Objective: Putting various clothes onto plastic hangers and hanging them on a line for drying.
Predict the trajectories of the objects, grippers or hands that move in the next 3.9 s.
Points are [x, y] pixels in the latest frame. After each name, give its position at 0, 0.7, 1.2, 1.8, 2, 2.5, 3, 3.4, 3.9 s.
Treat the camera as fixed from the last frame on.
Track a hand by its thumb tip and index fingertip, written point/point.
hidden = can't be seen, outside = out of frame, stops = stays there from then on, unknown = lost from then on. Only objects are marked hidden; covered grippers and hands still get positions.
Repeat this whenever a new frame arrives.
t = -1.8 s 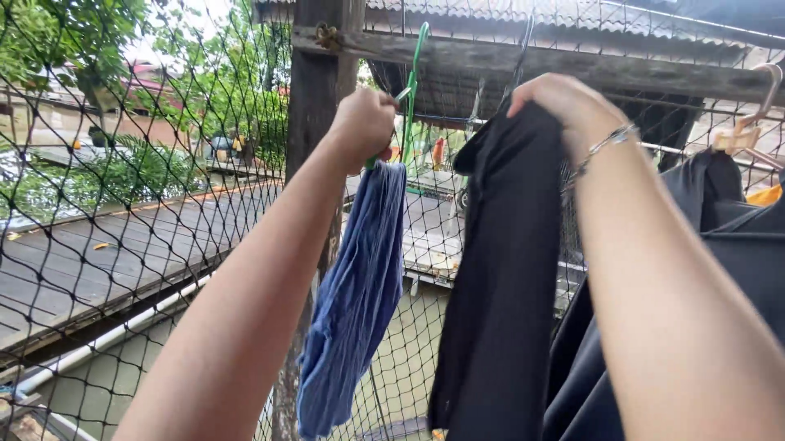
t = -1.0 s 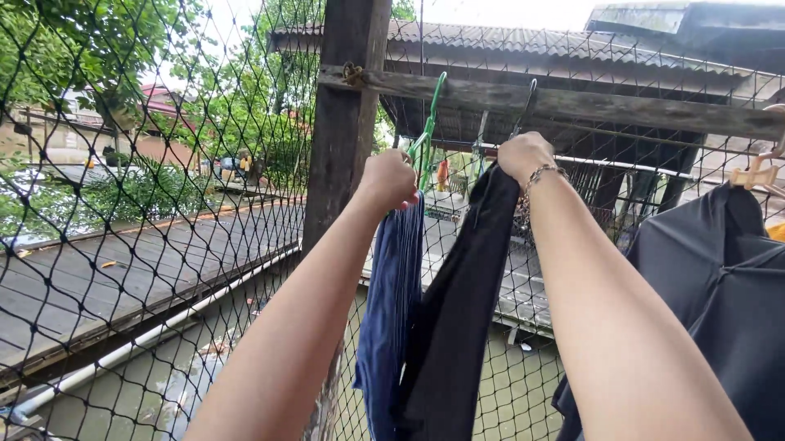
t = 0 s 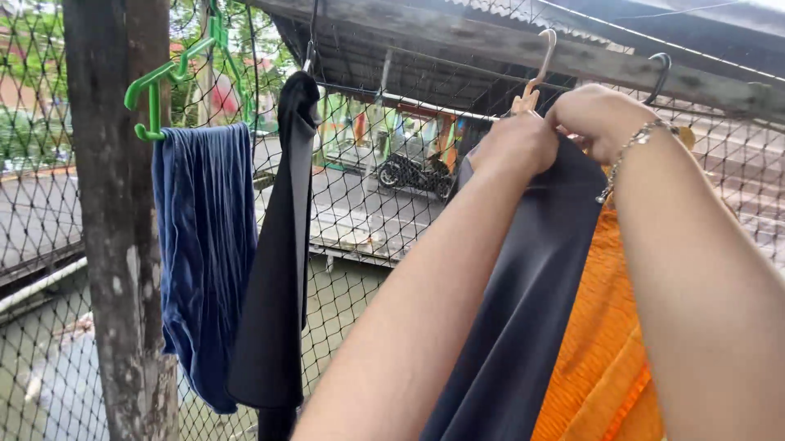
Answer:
dark grey garment on peach hanger: [527, 294] [476, 236] [380, 254] [365, 246] stops
orange top on black hanger: [604, 349] [604, 349] [604, 349] [604, 349] [583, 305] [574, 296] [565, 283] [535, 281] [524, 280]
left hand: [545, 131]/[533, 125] [460, 64]/[461, 72] [407, 75]/[406, 85] [557, 24]/[536, 13] [621, 109]/[616, 101] [668, 147]/[627, 146] [667, 99]/[622, 110] [633, 108]/[581, 128] [604, 140]/[544, 118]
right hand: [581, 147]/[555, 132] [478, 73]/[469, 61] [413, 73]/[414, 82] [543, 47]/[559, 64] [616, 81]/[631, 86] [615, 114]/[607, 121] [594, 73]/[587, 77] [570, 88]/[576, 90] [545, 113]/[551, 112]

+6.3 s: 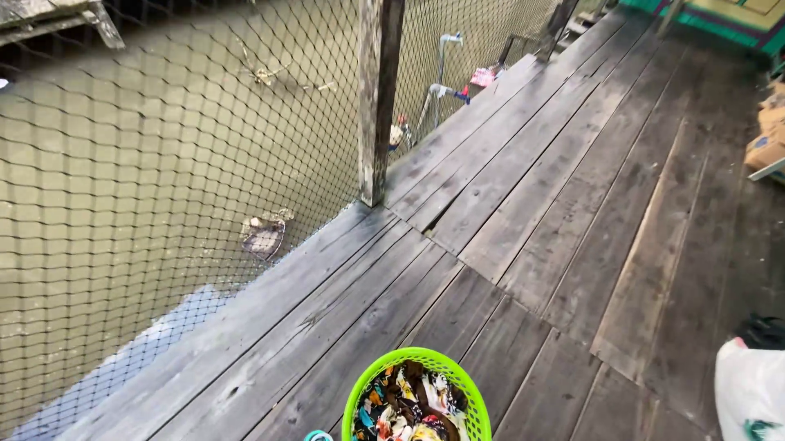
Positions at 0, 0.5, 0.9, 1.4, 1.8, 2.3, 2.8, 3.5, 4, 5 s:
red tie-dye dress: [423, 416] [442, 393] [440, 415] [473, 417] [496, 427] [499, 400] [545, 373] [461, 377] outside [442, 403]

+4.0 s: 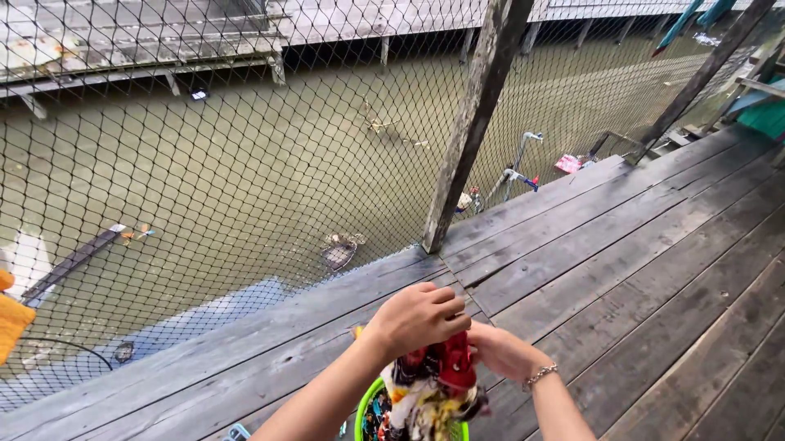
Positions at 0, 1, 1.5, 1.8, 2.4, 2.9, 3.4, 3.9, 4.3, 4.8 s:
red tie-dye dress: [432, 386] [437, 354] [476, 306] [461, 320] [453, 314] [444, 402] [420, 417] [434, 397] stops
pale grey-green plastic hanger: [320, 422] [320, 422] [320, 422] [320, 422] [320, 422] [320, 422] [320, 422] [320, 422] [338, 424] [339, 422]
left hand: [454, 323]/[458, 319] [403, 284]/[399, 265] [425, 169]/[425, 162] [413, 217]/[419, 208] [407, 210]/[413, 206] [387, 364]/[387, 345] [396, 390]/[379, 372] outside outside outside
right hand: [462, 327]/[444, 328] [470, 287]/[476, 279] [579, 238]/[585, 223] [548, 236]/[538, 225] [540, 221]/[560, 221] [481, 358]/[486, 355] [452, 389]/[457, 386] outside [359, 428]/[362, 421] [343, 434]/[345, 430]

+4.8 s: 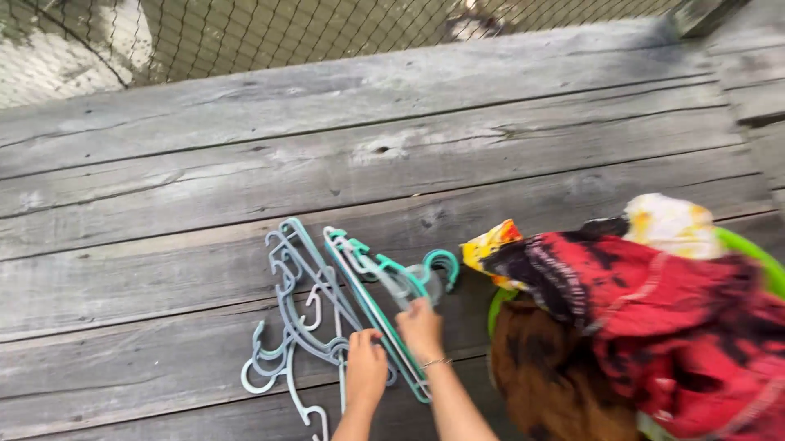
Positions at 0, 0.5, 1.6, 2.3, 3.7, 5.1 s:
red tie-dye dress: [644, 331] [644, 331] [621, 381] outside hidden hidden
left hand: [374, 349]/[376, 338] [368, 419]/[397, 393] [680, 416]/[674, 378] unknown
right hand: [403, 315]/[408, 309] outside outside unknown

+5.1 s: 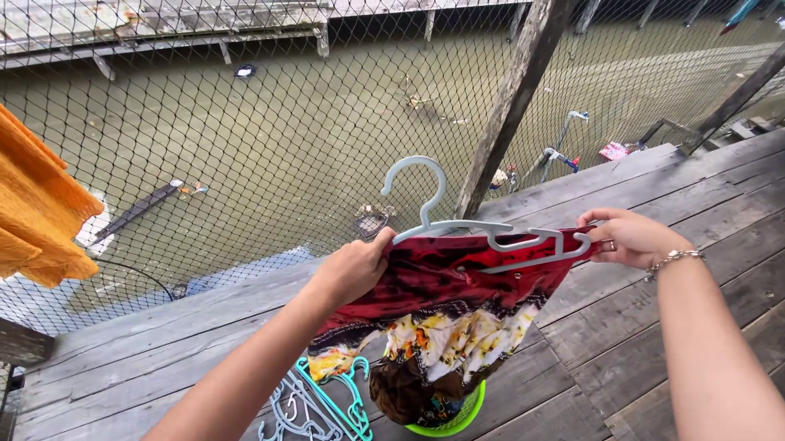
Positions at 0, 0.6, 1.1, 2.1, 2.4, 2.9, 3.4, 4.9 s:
red tie-dye dress: [435, 312] [431, 308] [435, 310] [418, 290] [435, 274] [439, 281] [495, 145] [496, 36]
pale grey-green plastic hanger: [448, 235] [443, 221] [455, 239] [491, 184] [497, 169] [488, 171] outside outside
left hand: [386, 254]/[388, 235] [378, 242]/[382, 222] [391, 260]/[397, 244] [423, 188]/[443, 162] [426, 172]/[447, 145] [438, 170]/[433, 139] outside outside
right hand: [586, 236]/[583, 227] [592, 226]/[583, 218] [574, 223]/[583, 212] [490, 202]/[520, 191] [537, 189]/[531, 165] [497, 145]/[495, 152] outside outside

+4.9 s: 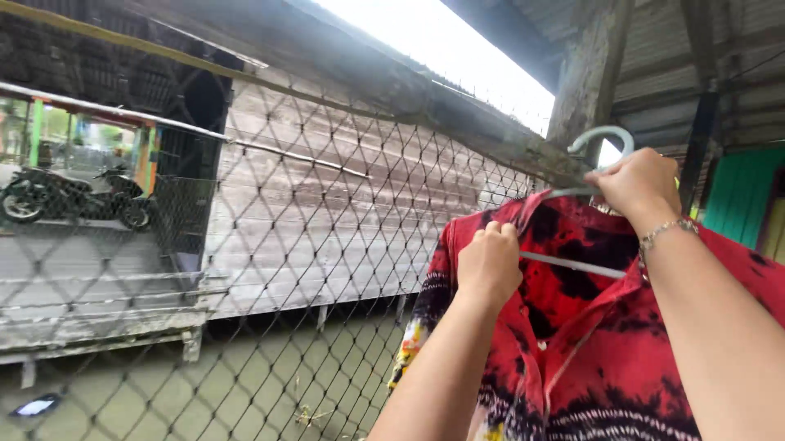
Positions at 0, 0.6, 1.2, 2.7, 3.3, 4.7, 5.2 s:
red tie-dye dress: [589, 349] [567, 325] [575, 317] [583, 307] [514, 305] [554, 318] [539, 330]
pale grey-green plastic hanger: [583, 202] [553, 180] [583, 166] [583, 166] [583, 166] [583, 166] hidden
left hand: [508, 259]/[505, 237] [516, 207]/[498, 197] [497, 186]/[486, 177] [518, 275]/[519, 269] [592, 293]/[579, 247] [532, 222]/[521, 217] outside/[746, 433]
right hand: [589, 178]/[603, 177] [606, 218]/[606, 185] [632, 217]/[645, 215] [562, 329]/[569, 310] [696, 323]/[673, 303] [783, 370]/[758, 331] outside

